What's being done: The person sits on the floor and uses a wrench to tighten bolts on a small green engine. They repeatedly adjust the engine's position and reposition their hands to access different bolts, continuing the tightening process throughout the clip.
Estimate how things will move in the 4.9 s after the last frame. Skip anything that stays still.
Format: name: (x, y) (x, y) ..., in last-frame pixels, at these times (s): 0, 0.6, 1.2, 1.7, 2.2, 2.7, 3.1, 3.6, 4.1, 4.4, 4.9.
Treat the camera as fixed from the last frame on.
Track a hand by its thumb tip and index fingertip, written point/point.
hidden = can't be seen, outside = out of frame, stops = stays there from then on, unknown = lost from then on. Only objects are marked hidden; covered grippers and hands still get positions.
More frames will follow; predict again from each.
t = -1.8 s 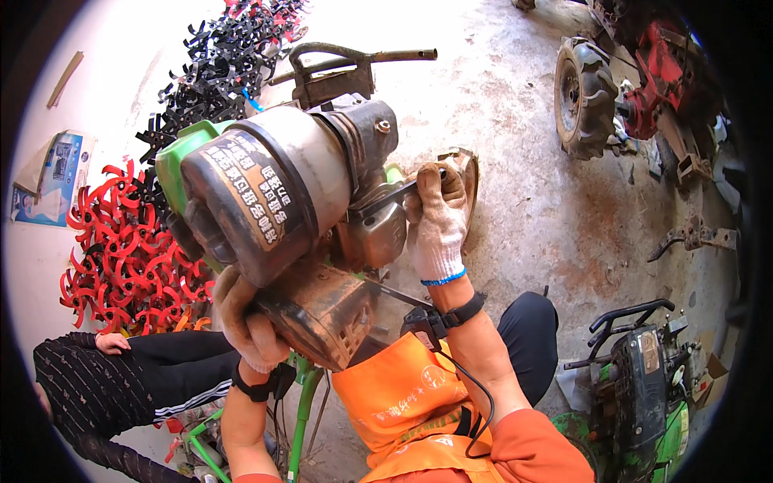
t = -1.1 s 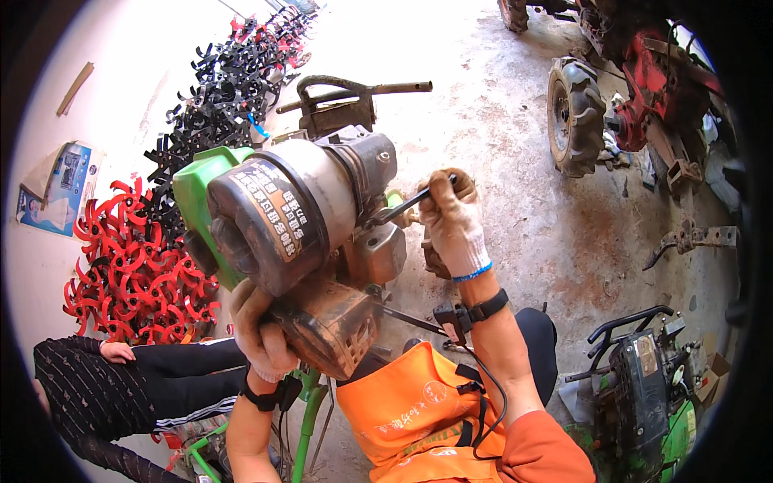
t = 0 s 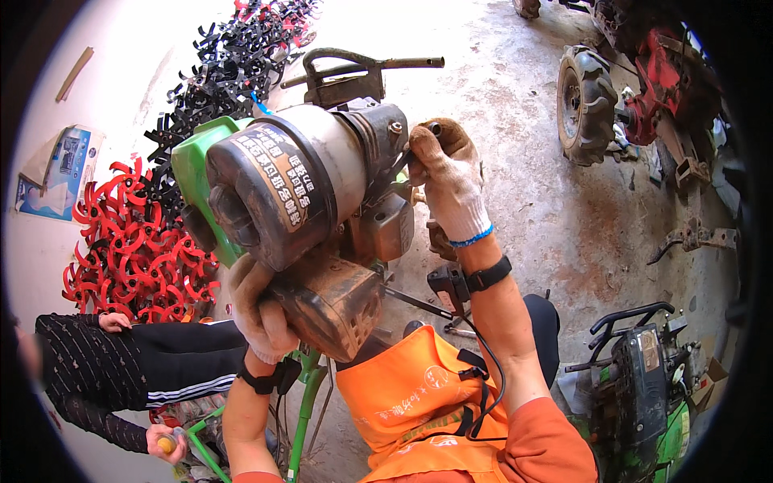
L-shaped metal socket wrench: (397, 167) (440, 201) hidden hidden (442, 207) (427, 191) (427, 186) (411, 164) (457, 181) (444, 196) (434, 204)
left hand: (269, 301)/(263, 261) (272, 298)/(272, 261) (302, 327)/(285, 305) (333, 340)/(315, 315) stops
right hand: (411, 133)/(416, 127) (446, 153)/(450, 145) (279, 408)/(278, 394) (354, 402)/(327, 395) (465, 218)/(466, 212) (440, 197)/(435, 189) (441, 191)/(433, 180) (428, 158)/(421, 145) (480, 182)/(481, 183) (457, 204)/(455, 203) (435, 215)/(428, 228)

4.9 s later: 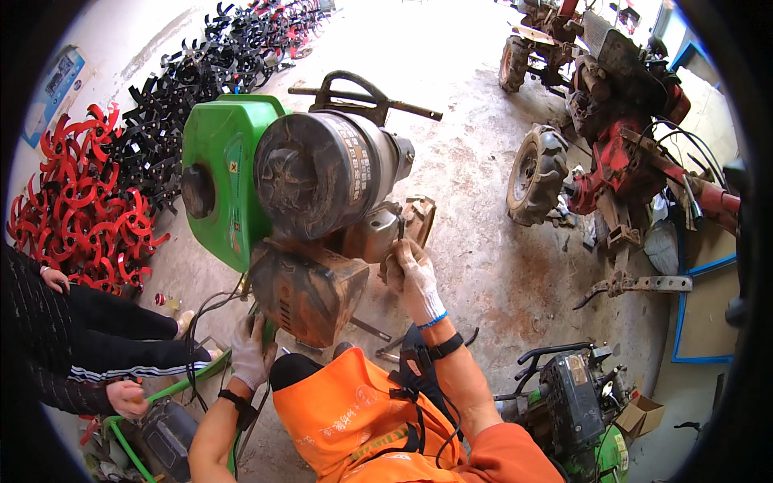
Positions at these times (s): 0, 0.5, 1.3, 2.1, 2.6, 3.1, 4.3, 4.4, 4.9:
L-shaped metal socket wrench: (401, 231) (398, 231) (427, 197) (404, 205) (404, 204) (405, 215) (404, 238) (387, 261) (363, 267)
right hand: (400, 241)/(391, 251) (396, 242)/(382, 250) (430, 193)/(438, 194) (408, 209)/(408, 210) (408, 209)/(413, 203) (410, 223)/(405, 216) (413, 236)/(409, 226) (391, 255)/(386, 247) (367, 263)/(365, 249)

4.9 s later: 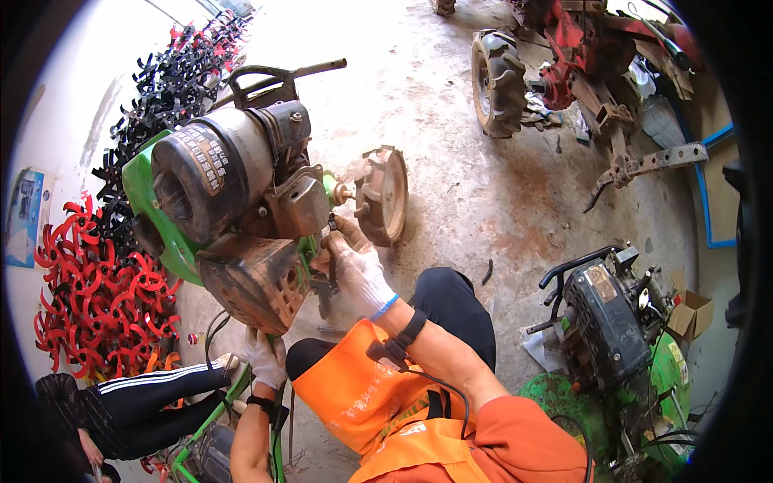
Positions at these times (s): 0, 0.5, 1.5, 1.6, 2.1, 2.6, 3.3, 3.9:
L-shaped metal socket wrench: (332, 239) (337, 205) hidden hidden hidden (339, 151) (308, 146) (317, 152)
right hand: (332, 234)/(329, 220) (354, 214)/(338, 206) (309, 195)/(300, 186) (309, 195)/(300, 186) (307, 185)/(318, 178) (326, 167)/(327, 149) (319, 112)/(322, 100) (321, 108)/(321, 103)

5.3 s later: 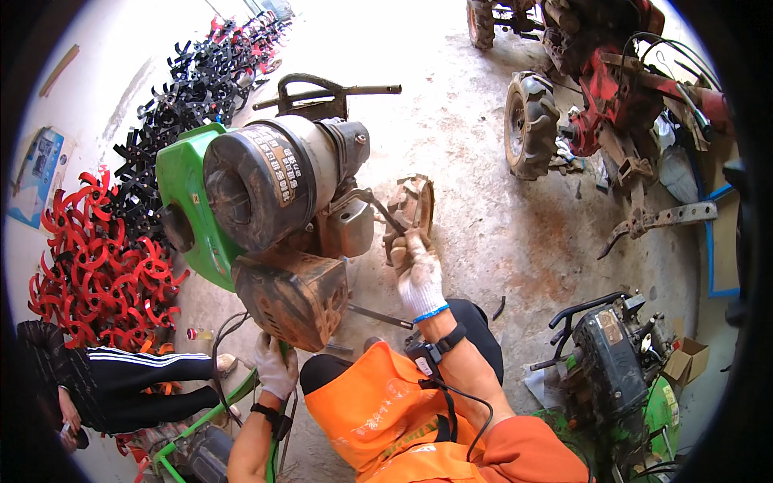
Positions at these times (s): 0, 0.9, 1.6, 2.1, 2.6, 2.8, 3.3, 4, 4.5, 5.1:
L-shaped metal socket wrench: (389, 217) (376, 227) (380, 225) (388, 177) (412, 238) (385, 244) (375, 244) (370, 260) (378, 257) (383, 253)
right hand: (413, 232)/(412, 231) (375, 241)/(371, 242) (379, 238)/(377, 240) (404, 162)/(397, 153) (390, 252)/(390, 236) (360, 245)/(365, 235) (371, 250)/(370, 231) (370, 247)/(370, 234) (367, 252)/(373, 230) (371, 242)/(377, 230)

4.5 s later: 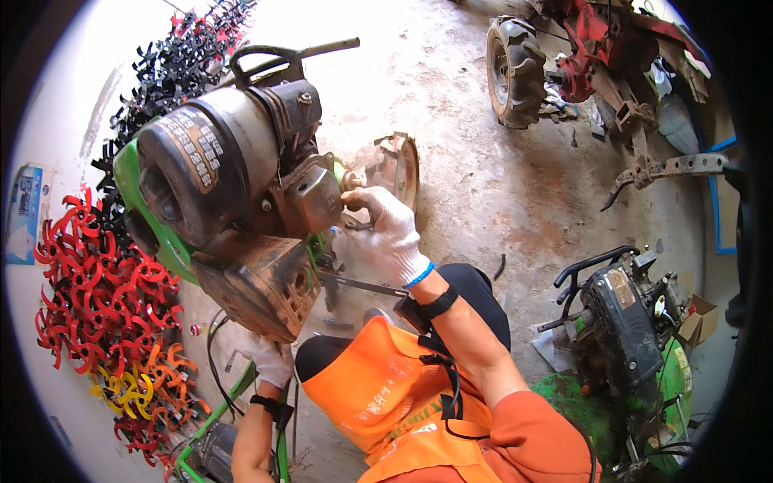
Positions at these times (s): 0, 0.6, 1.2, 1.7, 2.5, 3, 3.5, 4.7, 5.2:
L-shaped metal socket wrench: (355, 227) (360, 222) (366, 231) (384, 216) (377, 222) (377, 221) (369, 223) (368, 225) (383, 212)
right hand: (343, 223)/(346, 198) (346, 212)/(350, 198) (356, 211)/(350, 196) (364, 210)/(360, 195) (357, 216)/(357, 199) (352, 213)/(356, 200) (352, 213)/(354, 200) (348, 214)/(351, 198) (372, 212)/(366, 194)

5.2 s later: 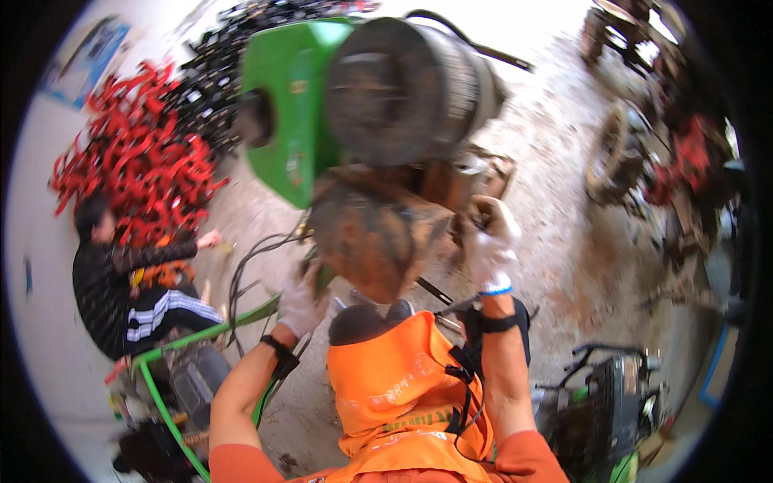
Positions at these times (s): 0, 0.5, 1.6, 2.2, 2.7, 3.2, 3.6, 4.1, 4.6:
L-shaped metal socket wrench: (482, 221) (499, 221) (487, 221) (469, 223) (461, 218) (459, 225) (458, 226) (469, 223) (472, 216)
right hand: (471, 216)/(476, 198) (487, 214)/(488, 197) (469, 215)/(476, 198) (453, 211)/(465, 194) (452, 212)/(459, 192) (453, 210)/(458, 196) (459, 213)/(461, 195) (451, 211)/(466, 192) (452, 208)/(464, 195)

